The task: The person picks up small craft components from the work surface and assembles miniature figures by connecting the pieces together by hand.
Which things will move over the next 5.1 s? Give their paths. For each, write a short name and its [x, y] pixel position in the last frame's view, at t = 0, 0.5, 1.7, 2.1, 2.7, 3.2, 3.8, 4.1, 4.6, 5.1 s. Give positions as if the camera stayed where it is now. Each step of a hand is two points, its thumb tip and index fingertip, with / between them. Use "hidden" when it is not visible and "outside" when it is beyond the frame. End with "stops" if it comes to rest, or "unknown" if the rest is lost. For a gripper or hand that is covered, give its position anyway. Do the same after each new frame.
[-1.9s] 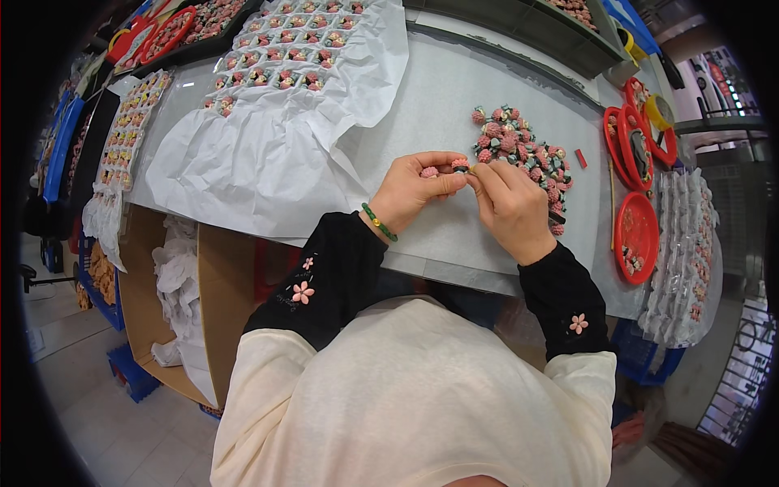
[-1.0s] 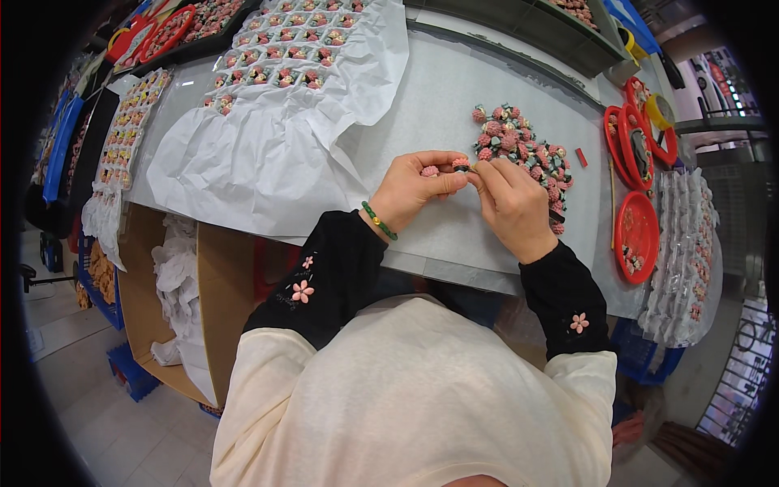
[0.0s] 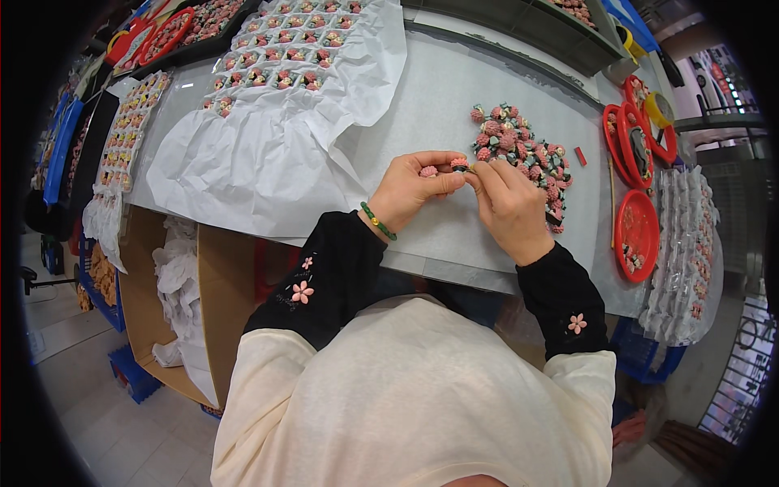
black craft knife: [553, 219] [549, 220] [548, 223] [549, 221] [551, 222] [549, 225] [549, 225] [550, 225] [550, 224] [572, 222]
right hand: [475, 177]/[479, 170] [473, 177]/[479, 172] [475, 177]/[480, 171] [474, 178]/[481, 171] [476, 178]/[482, 169] [475, 178]/[481, 169] [475, 180]/[482, 173] [475, 180]/[482, 173] [475, 180]/[481, 171] [546, 176]/[553, 167]

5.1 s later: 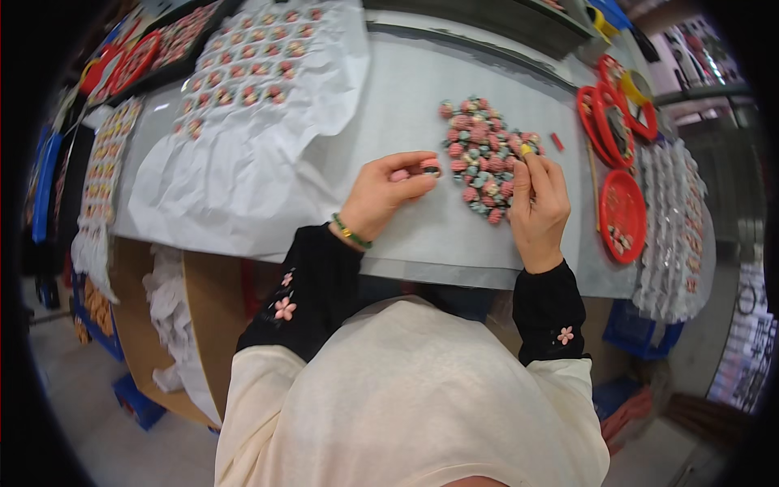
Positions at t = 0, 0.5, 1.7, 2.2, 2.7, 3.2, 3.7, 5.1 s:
black craft knife: [557, 208] [574, 204] [581, 223] stops
wooden-handled brush: [595, 186] [590, 154] [526, 167] [510, 165] [525, 192] [531, 184] [522, 183] [573, 133]
right hand: [518, 166]/[525, 155] [586, 169]/[590, 161] [475, 162]/[471, 166] [474, 161]/[463, 163] [484, 172]/[469, 173] [480, 169]/[470, 172] [475, 165]/[463, 166] [579, 182]/[581, 158]

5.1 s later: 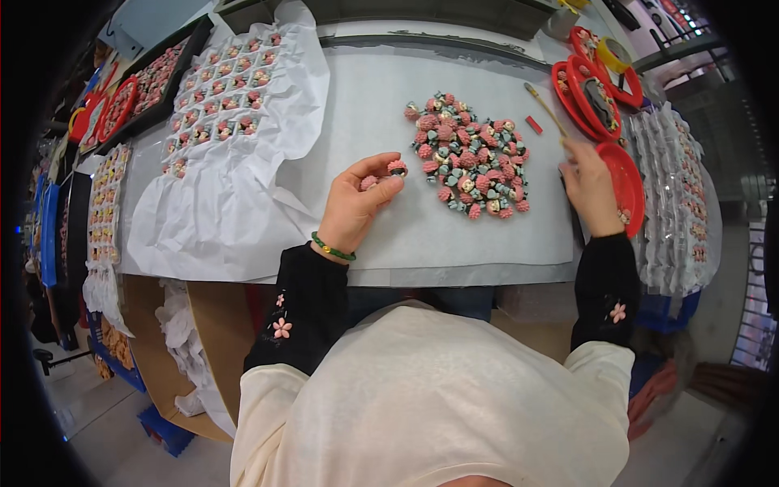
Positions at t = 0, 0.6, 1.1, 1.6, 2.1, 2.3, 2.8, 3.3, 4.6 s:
black craft knife: [575, 222] [575, 222] [575, 222] [545, 161] [479, 154] [404, 181] [408, 201] stops
left hand: [400, 181]/[399, 156] [405, 184]/[404, 159] [410, 187]/[410, 159] [406, 187]/[405, 159] [409, 186]/[411, 160] stops
right hand: [570, 166]/[569, 141] [532, 147]/[537, 129] [465, 164]/[465, 147] [557, 169]/[565, 155] [512, 160]/[513, 141] [440, 179]/[441, 165] [422, 180]/[431, 172] stops

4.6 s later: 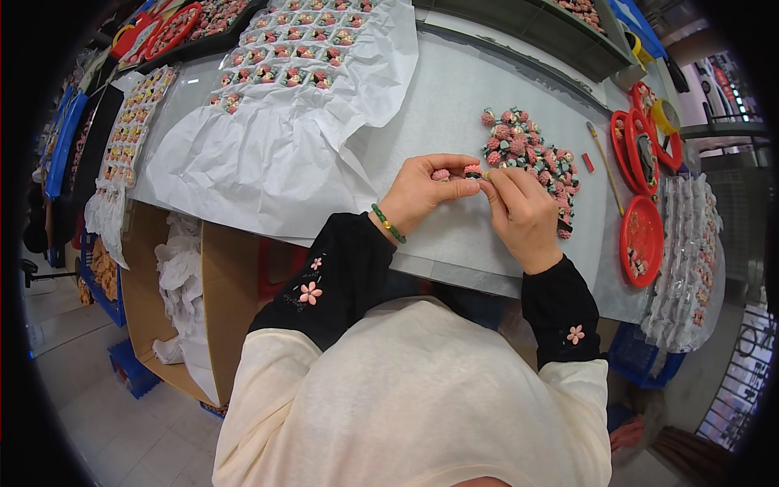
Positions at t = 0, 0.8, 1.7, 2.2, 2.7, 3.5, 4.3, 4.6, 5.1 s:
black craft knife: [504, 200] [503, 201] [503, 201] [503, 200] [503, 200] [601, 208] [604, 220] [606, 228] [606, 228]
wooden-handled brush: [607, 168] [607, 168] [607, 168] [607, 168] [607, 168] [607, 168] [585, 197] [558, 199] [582, 214]

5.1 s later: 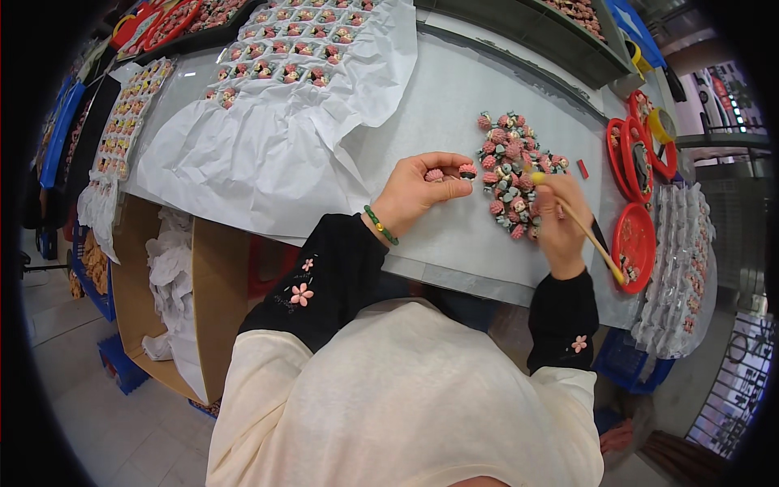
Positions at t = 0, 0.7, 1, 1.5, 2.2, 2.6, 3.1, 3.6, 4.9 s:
small pink-capped figurine: [467, 172] [467, 170] [466, 169] [469, 171] [439, 178] [436, 179] [430, 165] stops
small pink-capped figurine: [435, 175] [434, 173] [433, 173] [437, 174] [443, 171] [447, 169] [458, 155] stops
black craft knife: [601, 239] [601, 239] [601, 239] [595, 224] [491, 191] [489, 188] [503, 185] [507, 189] [498, 194]
wooden-handled brush: [576, 220] [590, 137] [611, 175] stops
left hand: [467, 187]/[470, 166] [465, 187]/[468, 163] [465, 186]/[465, 162] [466, 189]/[470, 163] [461, 177]/[472, 170] [448, 156]/[461, 152] [455, 168]/[462, 145] [457, 171]/[461, 149] [455, 174]/[461, 152]
right hand: [543, 186]/[543, 179] [594, 160]/[590, 144] [517, 178]/[519, 161] [595, 228]/[598, 212] [497, 195]/[490, 171] [497, 194]/[492, 173] [480, 158]/[482, 147] [477, 171]/[483, 163] [473, 175]/[478, 164]

